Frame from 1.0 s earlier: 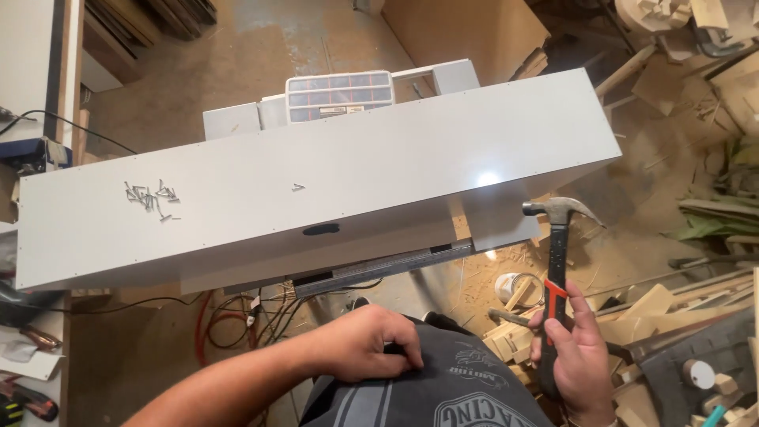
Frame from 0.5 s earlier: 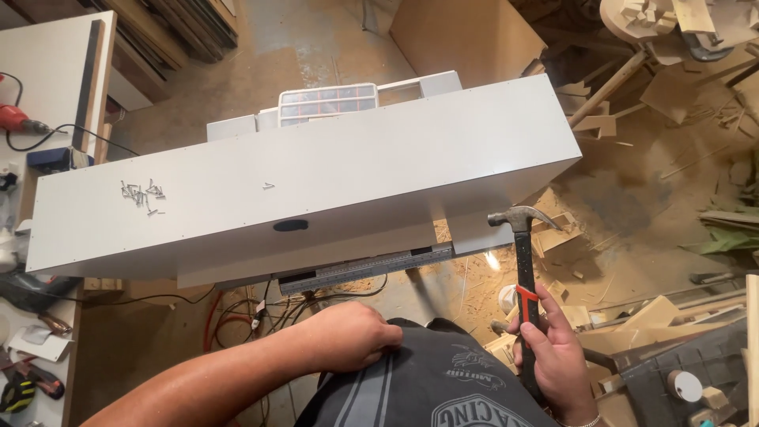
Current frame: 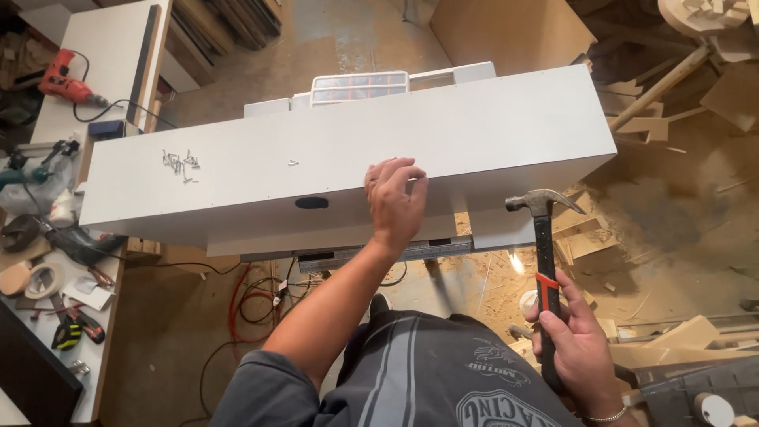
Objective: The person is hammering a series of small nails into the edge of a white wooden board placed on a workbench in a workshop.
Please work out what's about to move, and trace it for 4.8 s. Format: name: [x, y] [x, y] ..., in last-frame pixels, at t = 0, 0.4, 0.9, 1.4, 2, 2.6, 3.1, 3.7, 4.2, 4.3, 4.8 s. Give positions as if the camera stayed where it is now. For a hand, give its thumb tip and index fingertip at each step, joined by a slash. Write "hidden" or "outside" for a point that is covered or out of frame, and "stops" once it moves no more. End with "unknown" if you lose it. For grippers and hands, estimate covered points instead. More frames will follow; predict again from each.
claw hammer with black and red handle: [547, 270] [512, 248] [476, 219] [473, 220] [484, 219] [465, 219] [461, 217] [507, 249] [511, 257] [512, 258] [535, 264]
small metal nail: [293, 165] [293, 165] [293, 165] [293, 165] [293, 165] [293, 165] [293, 165] [293, 165] [297, 165] [297, 165] [343, 241]
left hand: [422, 177]/[423, 181] [421, 176]/[422, 181] [423, 178]/[421, 176] [424, 178]/[421, 176] [427, 184]/[408, 164] [426, 182]/[402, 159] [424, 181]/[401, 160] [386, 218]/[386, 220] [267, 168]/[279, 173] [270, 167]/[281, 172] [325, 206]/[328, 203]
right hand: [545, 315]/[551, 272] [515, 294]/[518, 245] [481, 261]/[482, 219] [477, 263]/[478, 220] [482, 265]/[485, 220] [471, 266]/[470, 227] [471, 263]/[468, 226] [502, 294]/[512, 246] [507, 303]/[522, 258] [508, 304]/[523, 260] [524, 308]/[542, 263]

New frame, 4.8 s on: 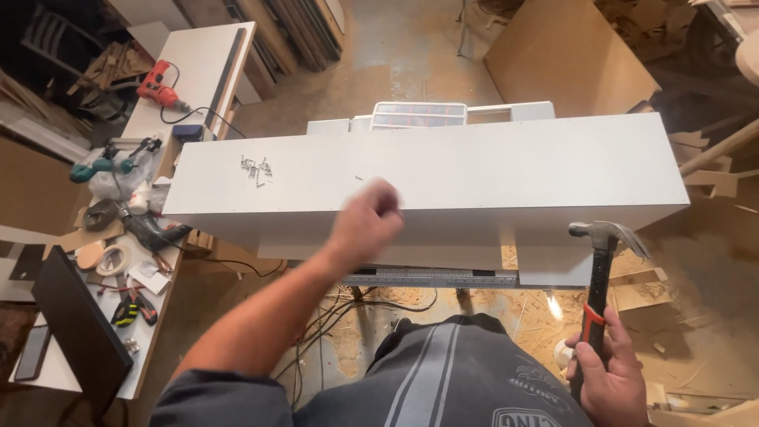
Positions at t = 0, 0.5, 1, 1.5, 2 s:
claw hammer with black and red handle: [595, 306] [575, 300] [572, 306] [557, 290] [482, 248]
small metal nail: [402, 256] [464, 374] hidden hidden hidden
left hand: [393, 221]/[398, 218] [454, 371]/[464, 371] [458, 288]/[458, 292] [434, 208]/[434, 211] [432, 206]/[432, 210]
right hand: [581, 349]/[603, 306] [570, 341]/[583, 300] [566, 346]/[581, 304] [555, 336]/[564, 291] [492, 293]/[491, 248]

